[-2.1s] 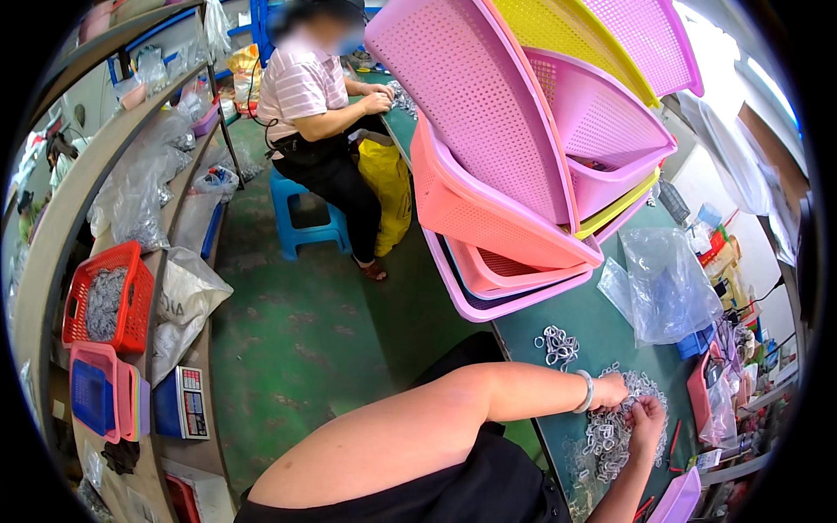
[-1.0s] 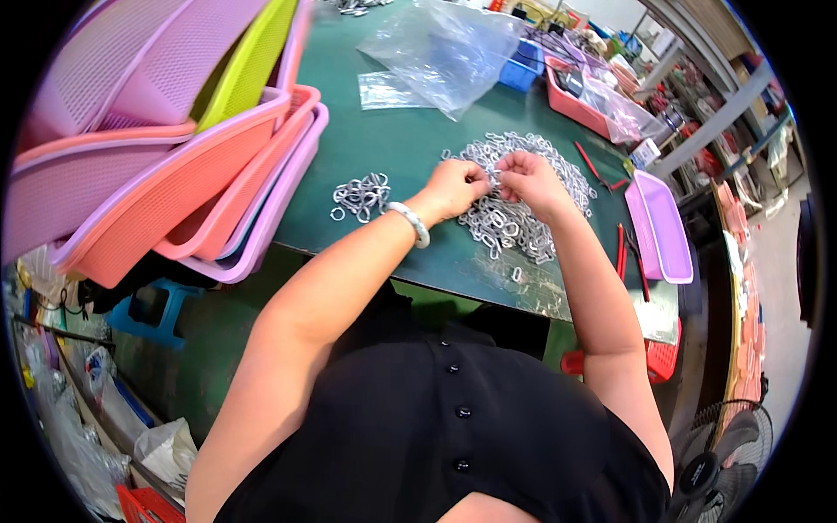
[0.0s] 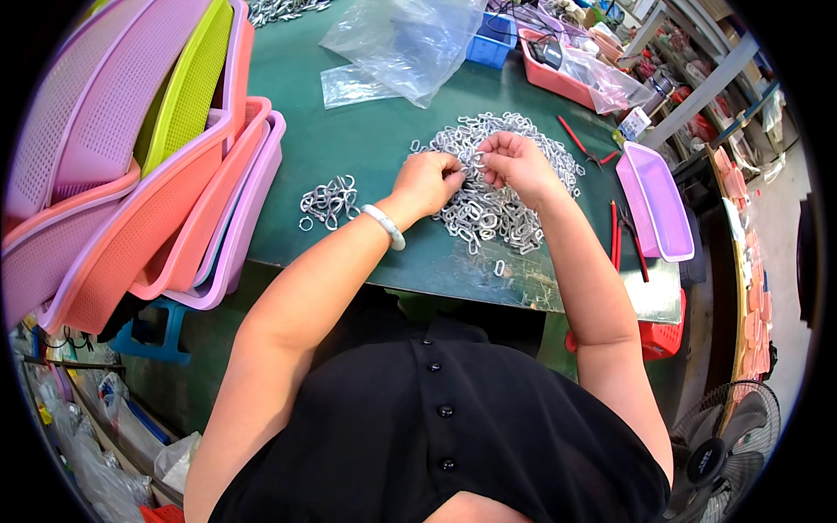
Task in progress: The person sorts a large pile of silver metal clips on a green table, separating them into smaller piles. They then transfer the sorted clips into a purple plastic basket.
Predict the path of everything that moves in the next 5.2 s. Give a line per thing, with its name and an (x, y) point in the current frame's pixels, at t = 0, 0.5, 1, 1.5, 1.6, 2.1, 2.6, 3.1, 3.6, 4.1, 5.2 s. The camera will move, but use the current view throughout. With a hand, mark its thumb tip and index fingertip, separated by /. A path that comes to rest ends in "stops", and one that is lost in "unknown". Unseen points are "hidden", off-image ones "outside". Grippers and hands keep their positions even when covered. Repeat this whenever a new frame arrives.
bunch of silver metal clips: (471, 163) (430, 172) (344, 194) hidden hidden hidden hidden hidden hidden hidden hidden
left hand: (462, 180)/(458, 172) (434, 139)/(447, 159) (343, 183)/(344, 180) (381, 206)/(378, 181) (376, 202)/(376, 179) (362, 212)/(355, 185) (365, 226)/(374, 205) (376, 210)/(384, 191) (462, 183)/(468, 184) (437, 156)/(451, 167) (355, 168)/(365, 164)
right hand: (485, 160)/(479, 154) (459, 156)/(447, 140) (497, 231)/(494, 218) (510, 220)/(503, 209) (508, 217)/(503, 208) (393, 193)/(399, 190) (515, 153)/(502, 138) (517, 183)/(502, 161) (514, 175)/(499, 161) (486, 147)/(475, 136) (483, 149)/(470, 135)

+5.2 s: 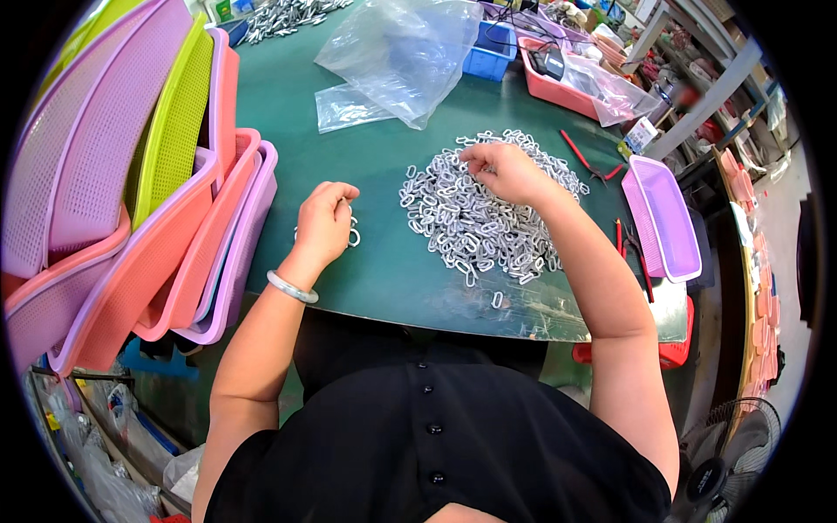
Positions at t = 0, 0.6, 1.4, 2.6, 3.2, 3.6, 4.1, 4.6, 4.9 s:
bunch of silver metal clips: hidden hidden hidden (503, 174) (491, 173) (490, 167) (492, 165) (481, 167) (427, 168)
left hand: (345, 200)/(356, 196) (366, 216)/(369, 211) (476, 191)/(476, 177) (497, 164)/(491, 164) (486, 161)/(484, 158) (483, 156)/(479, 152) (482, 157)/(476, 158) (469, 163)/(462, 162) (418, 164)/(411, 163)
right hand: (477, 172)/(463, 158) (492, 165)/(475, 159) (507, 176)/(500, 157) (486, 190)/(489, 147) (492, 183)/(488, 155) (493, 181)/(499, 154) (481, 179)/(492, 149) (492, 180)/(489, 154) (510, 189)/(497, 166)

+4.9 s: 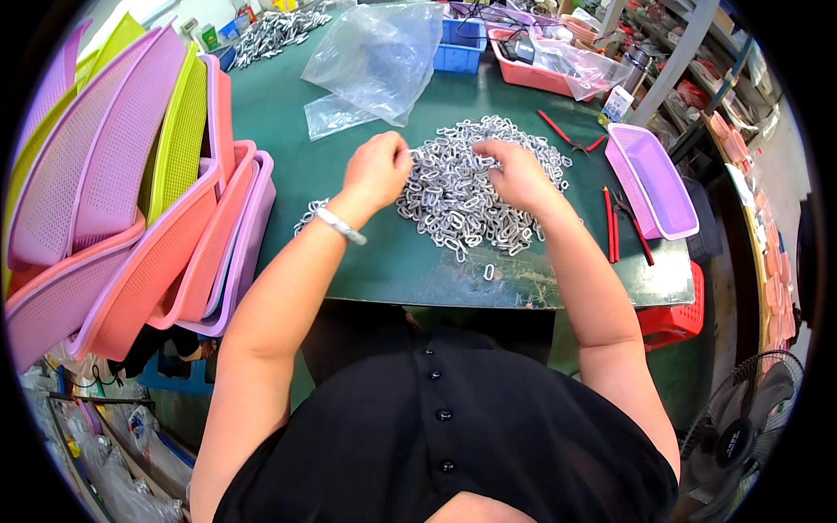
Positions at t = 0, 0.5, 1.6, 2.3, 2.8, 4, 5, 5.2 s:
bunch of silver metal clips: hidden hidden (423, 159) (404, 166) (341, 206) hidden hidden hidden
left hand: (403, 153)/(397, 154) (340, 195)/(343, 181) (416, 172)/(420, 172) (403, 171)/(410, 171) (335, 206)/(334, 201) (334, 191)/(326, 191) (422, 188)/(423, 182) (420, 187)/(421, 182)
right hand: (493, 167)/(478, 148) (424, 184)/(409, 174) (432, 158)/(426, 144) (443, 164)/(427, 142) (416, 208)/(395, 196) (434, 196)/(419, 178) (472, 204)/(458, 199) (476, 170)/(465, 164)

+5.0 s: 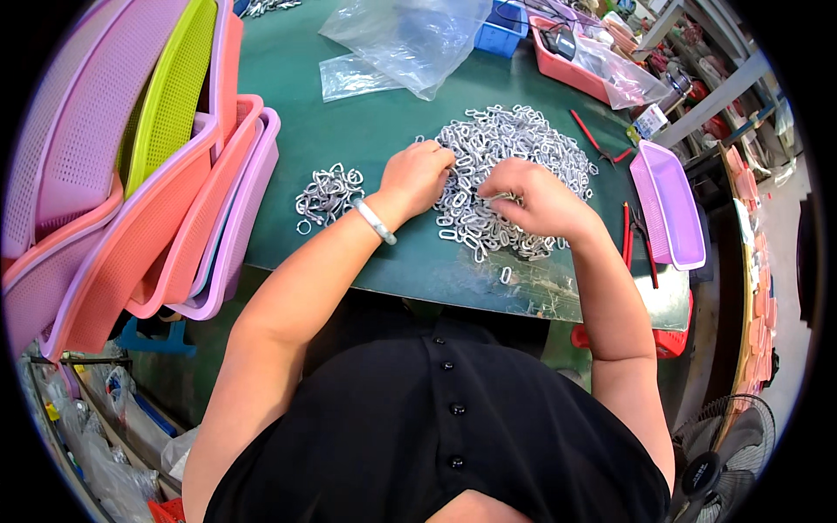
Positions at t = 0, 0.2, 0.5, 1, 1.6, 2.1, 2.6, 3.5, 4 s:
small purple plastic basket: (667, 204) (667, 204) (667, 204) (667, 204) (667, 204) (667, 204) (667, 204) (671, 207) (672, 314)
left hand: (445, 171)/(448, 165) (444, 170)/(446, 165) (436, 164)/(444, 146) (407, 168)/(416, 169) (442, 220)/(450, 169) (483, 210)/(490, 184) (528, 157)/(523, 152) (360, 173)/(357, 158) (468, 330)/(487, 335)
right hand: (502, 201)/(489, 194) (510, 164)/(499, 156) (529, 149)/(520, 140) (531, 193)/(516, 178) (491, 241)/(485, 211) (538, 257)/(521, 239) (577, 221)/(576, 202) (657, 221)/(666, 203) (677, 406)/(683, 377)

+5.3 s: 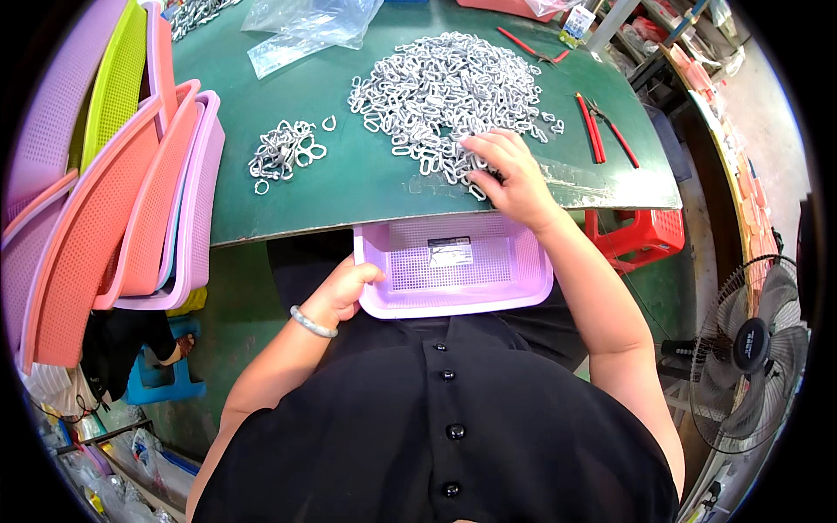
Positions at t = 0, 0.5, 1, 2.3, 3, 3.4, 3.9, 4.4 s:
right hand: (477, 173)/(468, 140) (537, 138)/(533, 119) (504, 160)/(484, 137) (504, 118)/(492, 96) (500, 112)/(489, 85) (515, 126)/(492, 101) (505, 126)/(485, 98) (536, 110)/(517, 87)

